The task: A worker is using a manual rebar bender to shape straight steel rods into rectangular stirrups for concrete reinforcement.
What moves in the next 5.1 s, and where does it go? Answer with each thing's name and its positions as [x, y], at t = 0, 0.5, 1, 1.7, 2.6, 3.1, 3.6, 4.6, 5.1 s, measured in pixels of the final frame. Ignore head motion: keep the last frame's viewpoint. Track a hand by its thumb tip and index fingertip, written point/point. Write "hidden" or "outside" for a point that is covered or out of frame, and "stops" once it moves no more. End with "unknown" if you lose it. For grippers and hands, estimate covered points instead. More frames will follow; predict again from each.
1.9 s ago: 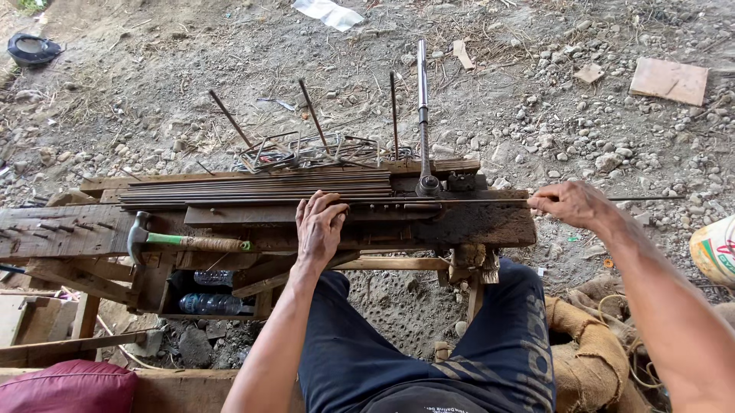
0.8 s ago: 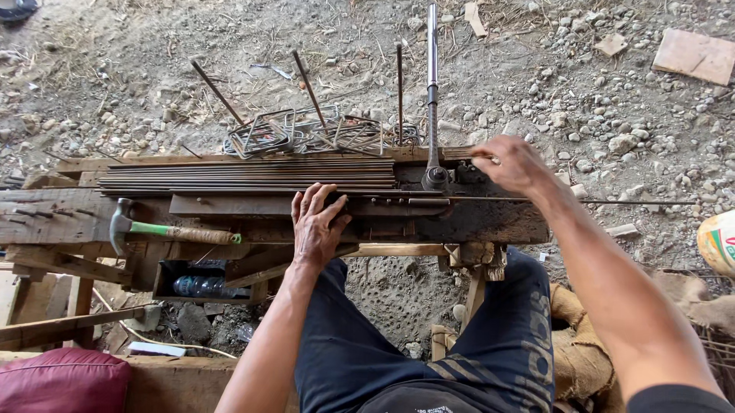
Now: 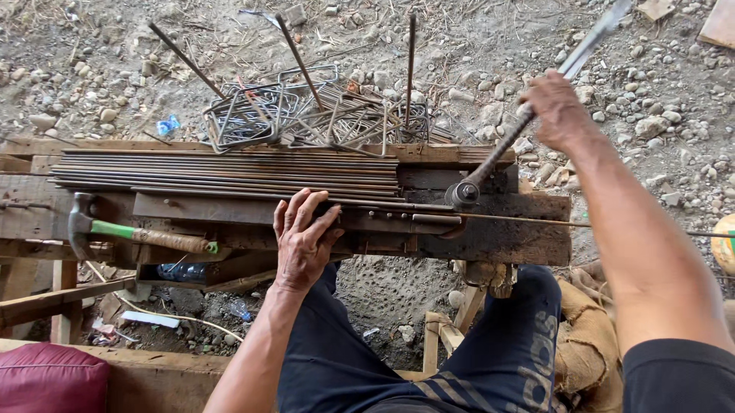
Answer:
thin steel rod: [517, 220] [517, 221] [518, 224] [499, 268] [462, 357] [440, 364] [459, 361] outside [425, 292]
rebar bender lever with chrome handle: [540, 101] [604, 139] [604, 139] [647, 217] [648, 286] [634, 326] [641, 294] [647, 265] [469, 102]
left hand: [341, 228]/[340, 209] [340, 229]/[338, 208] [340, 229]/[338, 209] [339, 228]/[338, 205] outside outside outside outside outside
right hand: [537, 123]/[520, 110] [572, 152]/[591, 147] [583, 150]/[600, 152] [631, 218]/[632, 234] [606, 305]/[646, 327] [593, 321]/[615, 338] [596, 290]/[623, 303] [601, 267]/[633, 282] [459, 412]/[419, 360]

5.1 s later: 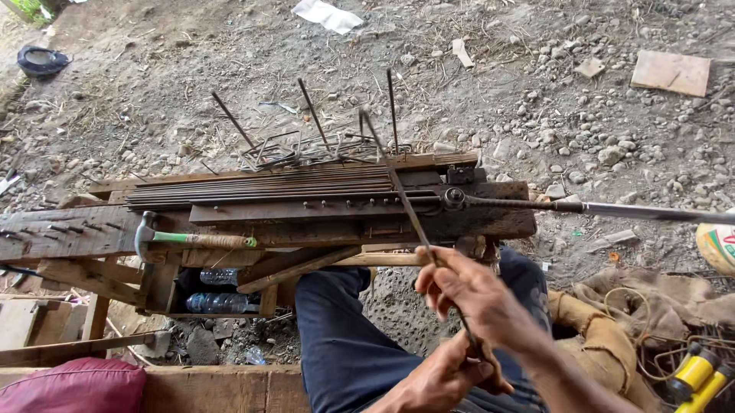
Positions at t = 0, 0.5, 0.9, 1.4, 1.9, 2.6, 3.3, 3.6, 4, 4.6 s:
thin steel rod: [408, 206] [417, 211] [416, 206] [485, 168] [492, 144] [469, 175] [497, 156] [493, 186] [476, 197] [472, 196]
left hand: [489, 361]/[492, 369] [351, 177]/[353, 158] [374, 146]/[384, 131] [399, 159]/[406, 153] [399, 162]/[405, 157] [398, 153]/[408, 162] [402, 195]/[422, 197] [402, 239]/[418, 246] [395, 254]/[399, 234] [395, 255]/[395, 231]
right hand: [438, 271]/[411, 260] [450, 275]/[431, 270] [454, 279]/[436, 276] [537, 183]/[535, 186] [535, 151]/[536, 150] [529, 207]/[545, 216] [555, 179]/[559, 175] [546, 207]/[550, 202] [515, 211]/[524, 206] [494, 197]/[505, 205]

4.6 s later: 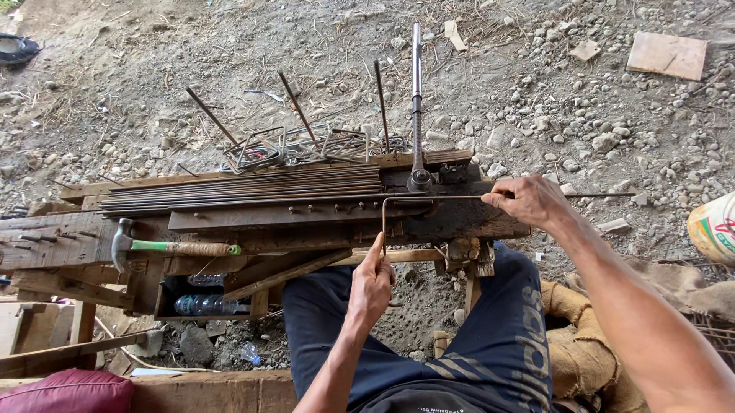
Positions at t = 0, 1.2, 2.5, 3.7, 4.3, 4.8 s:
thin steel rod: [465, 197] [457, 195] [460, 199] [455, 224] [441, 243] [434, 245]
rebar bender lever with chrome handle: [417, 101] [417, 101] [540, 138] [596, 200] [599, 257] [599, 283]
left hand: [386, 261]/[385, 236] [385, 258]/[385, 231] [388, 265]/[380, 237] [389, 258]/[379, 229] [387, 287]/[390, 271] [388, 288]/[387, 279]
right hand: [488, 198]/[500, 205] [471, 194]/[472, 197] [533, 145]/[537, 150] [584, 204]/[584, 214] [556, 252]/[585, 260] [555, 275]/[581, 280]

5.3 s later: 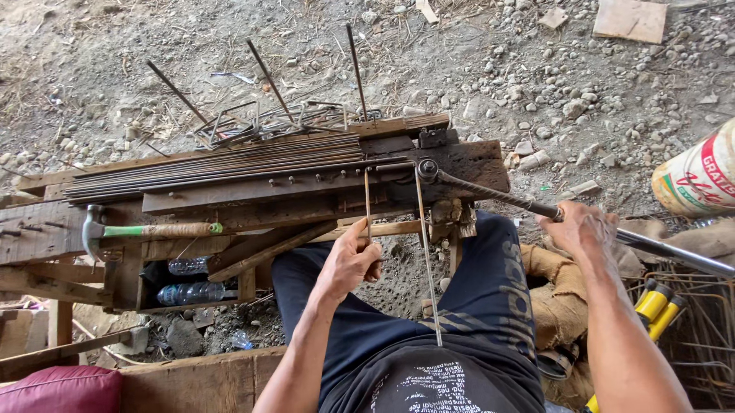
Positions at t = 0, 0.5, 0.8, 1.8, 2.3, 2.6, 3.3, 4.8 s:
thin steel rod: [420, 206] [417, 208] [421, 207] [427, 178] [410, 162] [411, 149] [387, 195] [352, 171]
rebar bender lever with chrome handle: [574, 218] [573, 237] [576, 220] [392, 67] stops
left hand: [380, 246]/[378, 219] [377, 248]/[376, 219] [379, 246]/[366, 216] [365, 186]/[376, 183] [367, 172]/[376, 174] [311, 182]/[321, 170] [334, 222]/[350, 216] [323, 201]/[316, 178]
right hand: [536, 220]/[558, 212] [534, 236]/[558, 238] [541, 223]/[557, 220] [454, 226]/[452, 189] [429, 146]/[426, 153] [528, 123]/[507, 126] [561, 166]/[538, 170] [476, 135]/[475, 148]

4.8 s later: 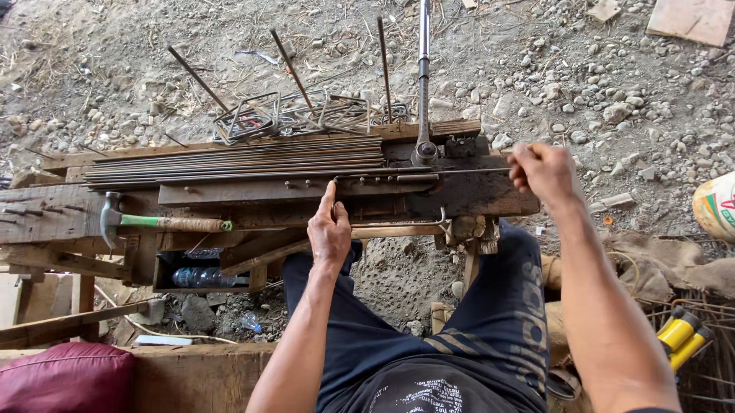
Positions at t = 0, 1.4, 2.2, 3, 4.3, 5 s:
rebar bender lever with chrome handle: [424, 67] [561, 103] [602, 152] [613, 262] [614, 237] [610, 223]
left hand: [340, 205]/[334, 180] [341, 209]/[332, 187] [438, 225]/[434, 229] [432, 225]/[434, 227] [437, 232]/[436, 225] [337, 188]/[355, 178]
right hand: [511, 148]/[509, 161] [558, 115]/[560, 115] [574, 155]/[583, 161] [572, 257]/[597, 266] [577, 242]/[603, 248] [582, 231]/[601, 218]

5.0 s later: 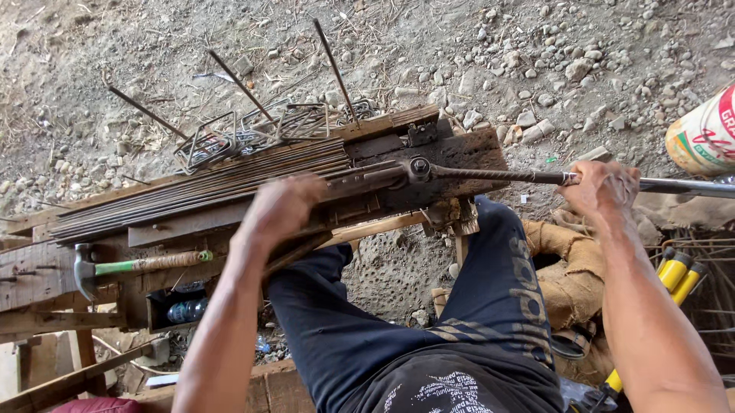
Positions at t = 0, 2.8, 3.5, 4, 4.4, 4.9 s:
thin steel rod: [339, 184] [389, 203] [394, 207] [391, 210] [385, 203] [371, 190]
rebar bender lever with chrome handle: [580, 179] [546, 112] [579, 211] [579, 241] [581, 193] [581, 193]
left hand: [305, 196]/[322, 183] [429, 265]/[416, 225] [431, 261]/[412, 219] [433, 259]/[413, 215] [427, 171]/[432, 160] [313, 150]/[301, 120]
right hand: [558, 191]/[574, 175] [527, 123]/[554, 133] [557, 219]/[581, 228] [550, 244]/[571, 250] [557, 195]/[572, 201] [559, 203]/[583, 209]

